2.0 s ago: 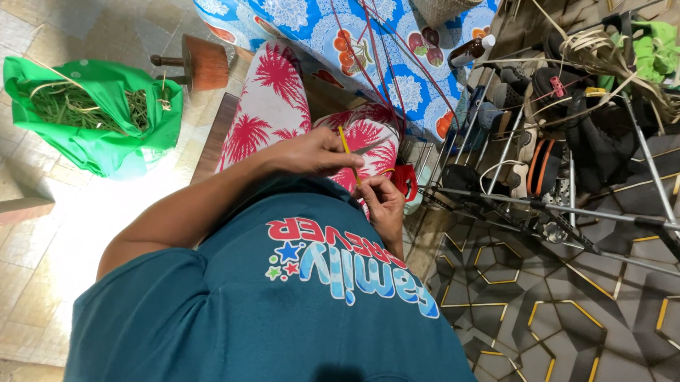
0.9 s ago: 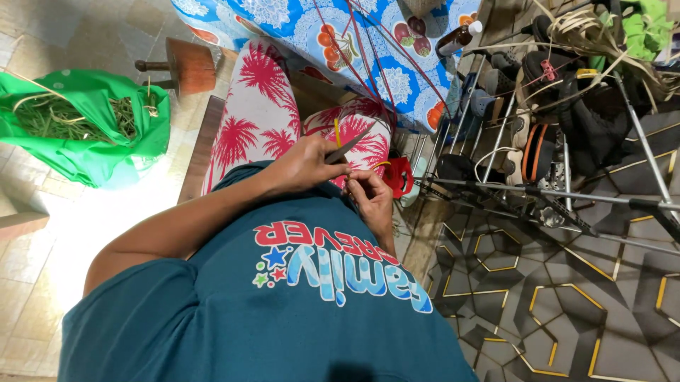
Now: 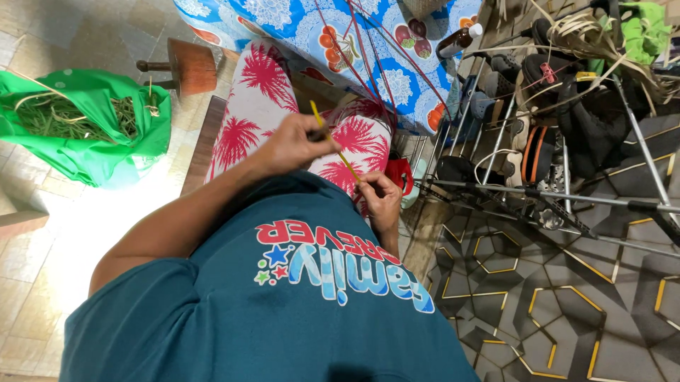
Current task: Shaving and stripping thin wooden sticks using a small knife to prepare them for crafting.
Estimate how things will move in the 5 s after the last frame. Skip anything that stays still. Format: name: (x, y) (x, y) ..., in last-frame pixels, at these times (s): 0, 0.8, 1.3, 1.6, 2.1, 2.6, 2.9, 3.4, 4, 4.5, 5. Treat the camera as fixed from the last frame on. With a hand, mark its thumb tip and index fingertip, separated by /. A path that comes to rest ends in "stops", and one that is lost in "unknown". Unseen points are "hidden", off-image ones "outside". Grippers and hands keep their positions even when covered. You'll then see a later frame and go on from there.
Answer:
small knife: (321, 133) (262, 109) (350, 164) (351, 164) (319, 137) (296, 112) (357, 160) (353, 148) (281, 107) (344, 156) (341, 158)
thin yellow strip: (339, 151) (315, 123) (351, 158) (370, 164) (355, 164) (340, 89) (334, 93) (331, 68) (339, 82) (327, 78) (330, 77)
left hand: (340, 151)/(329, 153) (299, 94)/(290, 103) (353, 185)/(349, 179) (350, 184)/(348, 179) (326, 155)/(325, 151) (296, 112)/(303, 97) (359, 176)/(361, 163) (353, 168)/(351, 164) (304, 119)/(294, 123) (337, 174)/(344, 158) (336, 174)/(336, 165)
right hand: (358, 183)/(357, 183) (404, 201)/(404, 191) (361, 181)/(359, 167) (364, 179)/(363, 168) (389, 180)/(386, 183) (399, 169)/(397, 171) (381, 161)/(373, 163) (358, 167)/(359, 170) (374, 163)/(369, 164) (345, 172)/(347, 171) (344, 174)/(345, 171)

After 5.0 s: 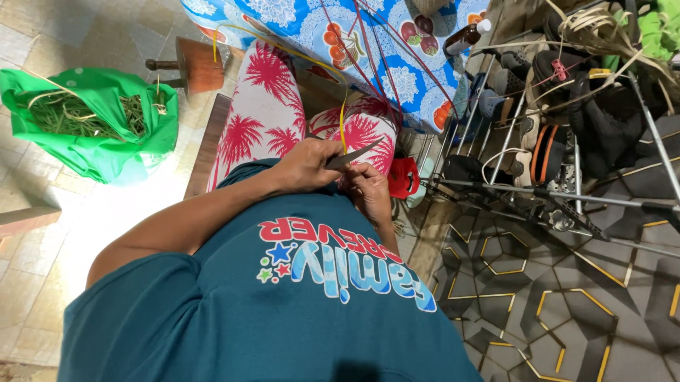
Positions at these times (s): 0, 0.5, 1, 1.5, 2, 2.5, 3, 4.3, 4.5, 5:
small knife: (346, 158) (341, 150) (354, 181) (306, 128) (346, 164) (350, 161) hidden (346, 157) (349, 152) (294, 83)
thin yellow strip: (336, 76) (333, 79) (340, 81) (346, 82) (330, 81) (332, 81) (321, 121) (298, 121) (300, 121) (312, 109)
left hand: (340, 174)/(341, 165) (337, 169)/(341, 159) (339, 191)/(345, 180) (313, 152)/(291, 144) (357, 176)/(329, 181) (359, 169)/(332, 185) (278, 54)/(251, 85) (344, 172)/(324, 177) (343, 164)/(321, 174) (307, 92)/(284, 121)
right hand: (349, 174)/(350, 171) (352, 168)/(352, 173) (367, 161)/(364, 170) (379, 162)/(375, 162) (345, 177)/(345, 174) (342, 178)/(344, 178) (375, 183)/(374, 180) (345, 179)/(345, 174) (345, 178)/(344, 175) (367, 184)/(365, 183)

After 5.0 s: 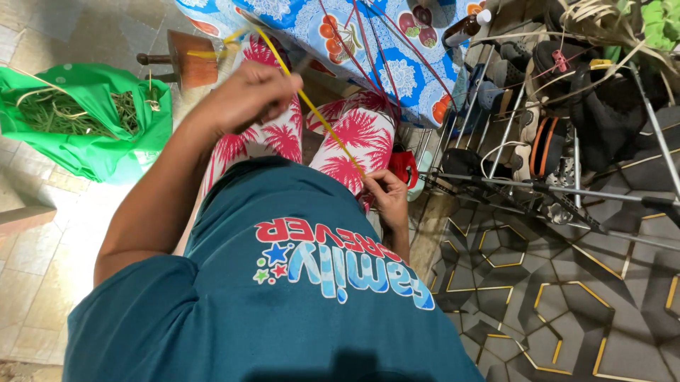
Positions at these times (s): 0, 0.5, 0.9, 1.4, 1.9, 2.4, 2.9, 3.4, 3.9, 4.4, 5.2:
small knife: (289, 76) (326, 145) (348, 165) (344, 153) (309, 111) (322, 113) (353, 153) (347, 150) (286, 88) (247, 54) (359, 157)
thin yellow strip: (308, 103) (326, 72) (317, 78) (317, 84) (337, 146) (332, 129) (296, 106) (300, 109) (332, 139) (364, 136) (374, 158)
left hand: (303, 86)/(280, 116) (317, 163)/(323, 151) (334, 180)/(330, 171) (336, 170)/(336, 158) (306, 128)/(304, 115) (324, 126)/(314, 131) (346, 170)/(341, 165) (340, 165)/(337, 159) (284, 102)/(285, 105) (248, 67)/(235, 79) (366, 175)/(361, 181)
right hand: (365, 179)/(364, 178) (363, 164)/(364, 160) (342, 172)/(345, 167) (345, 172)/(348, 173) (379, 190)/(380, 194) (400, 166)/(411, 151) (350, 166)/(351, 165) (352, 172)/(353, 172) (387, 191)/(385, 190) (486, 216)/(477, 214) (369, 176)/(368, 170)

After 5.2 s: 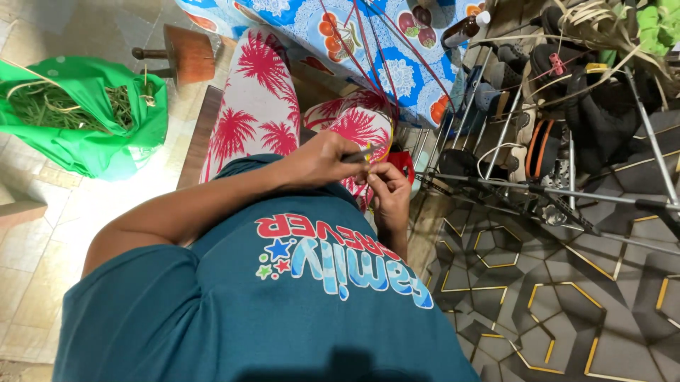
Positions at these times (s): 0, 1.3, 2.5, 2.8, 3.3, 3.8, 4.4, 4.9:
small knife: (357, 156) (174, 77) (340, 138) (337, 140) (219, 52) (328, 127) (342, 163) (316, 140)
thin yellow strip: (372, 157) (270, 67) (335, 86) (333, 90) (316, 118) (381, 113) (384, 158) (420, 176)
left hand: (364, 174)/(358, 180) (207, 30)/(202, 43) (350, 155)/(344, 159) (348, 154)/(340, 161) (256, 37)/(241, 50) (351, 156)/(355, 143) (365, 182)/(371, 173) (335, 159)/(335, 159)
right hand: (367, 175)/(366, 169) (433, 190)/(425, 201) (349, 169)/(343, 167) (342, 172)/(339, 173) (377, 198)/(375, 203) (388, 182)/(392, 181) (358, 178)/(368, 171) (491, 199)/(471, 186)

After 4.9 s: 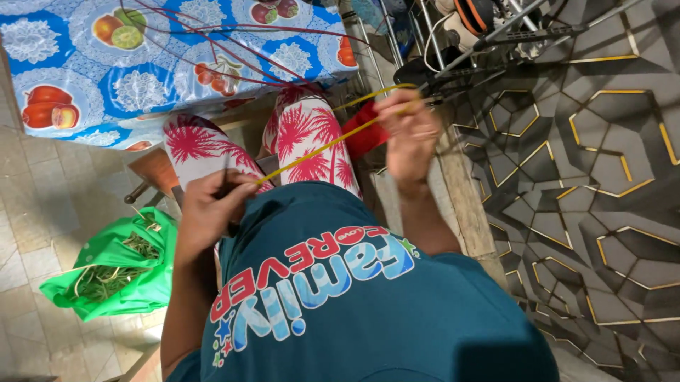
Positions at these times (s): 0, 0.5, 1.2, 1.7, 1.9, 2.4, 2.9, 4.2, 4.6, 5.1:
small knife: (228, 186) (113, 195) (120, 216) (251, 169) (248, 170) (272, 160) (263, 157) (237, 158) (201, 165) (178, 170)
thin yellow strip: (329, 144) (325, 129) (339, 135) (272, 172) (270, 172) (343, 135) (280, 152) (261, 154) (221, 144) (218, 150)
left hand: (257, 186)/(257, 186) (142, 194)/(148, 208) (140, 195)/(140, 191) (271, 177)/(264, 173) (268, 178)/(261, 175) (281, 180)/(269, 171) (275, 163)/(262, 172) (266, 157)/(255, 154) (228, 148)/(221, 142) (191, 147)/(190, 151)
right hand: (398, 114)/(379, 115) (449, 85)/(453, 89) (471, 100)/(487, 92) (276, 172)/(270, 171) (279, 175)/(275, 172) (336, 102)/(336, 101) (285, 157)/(282, 154) (270, 159)/(267, 152) (229, 151)/(224, 146) (245, 152)/(241, 151)

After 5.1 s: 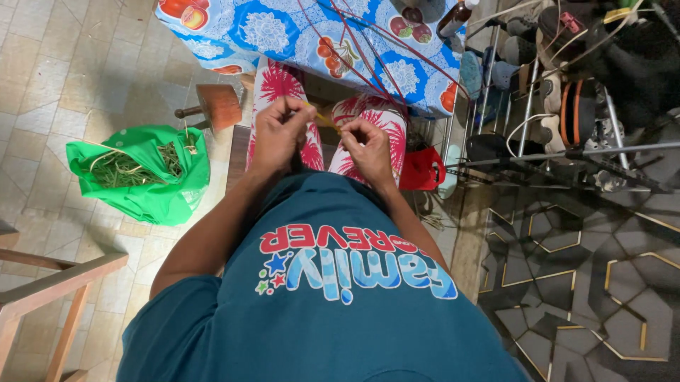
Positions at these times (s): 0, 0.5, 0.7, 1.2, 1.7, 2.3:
small knife: (289, 119) (194, 70) (179, 67) (163, 79) (278, 123) (332, 161)
thin yellow strip: (326, 121) (325, 97) (333, 102) (337, 117) (388, 157) (419, 161)
left hand: (311, 107)/(307, 109) (192, 36)/(185, 43) (172, 39)/(163, 43) (154, 44)/(155, 45) (307, 104)/(306, 105) (344, 180)/(347, 177)
right hand: (343, 135)/(341, 132) (424, 151)/(420, 153) (452, 162)/(449, 164) (478, 180)/(475, 182) (459, 150)/(454, 149) (347, 182)/(341, 187)

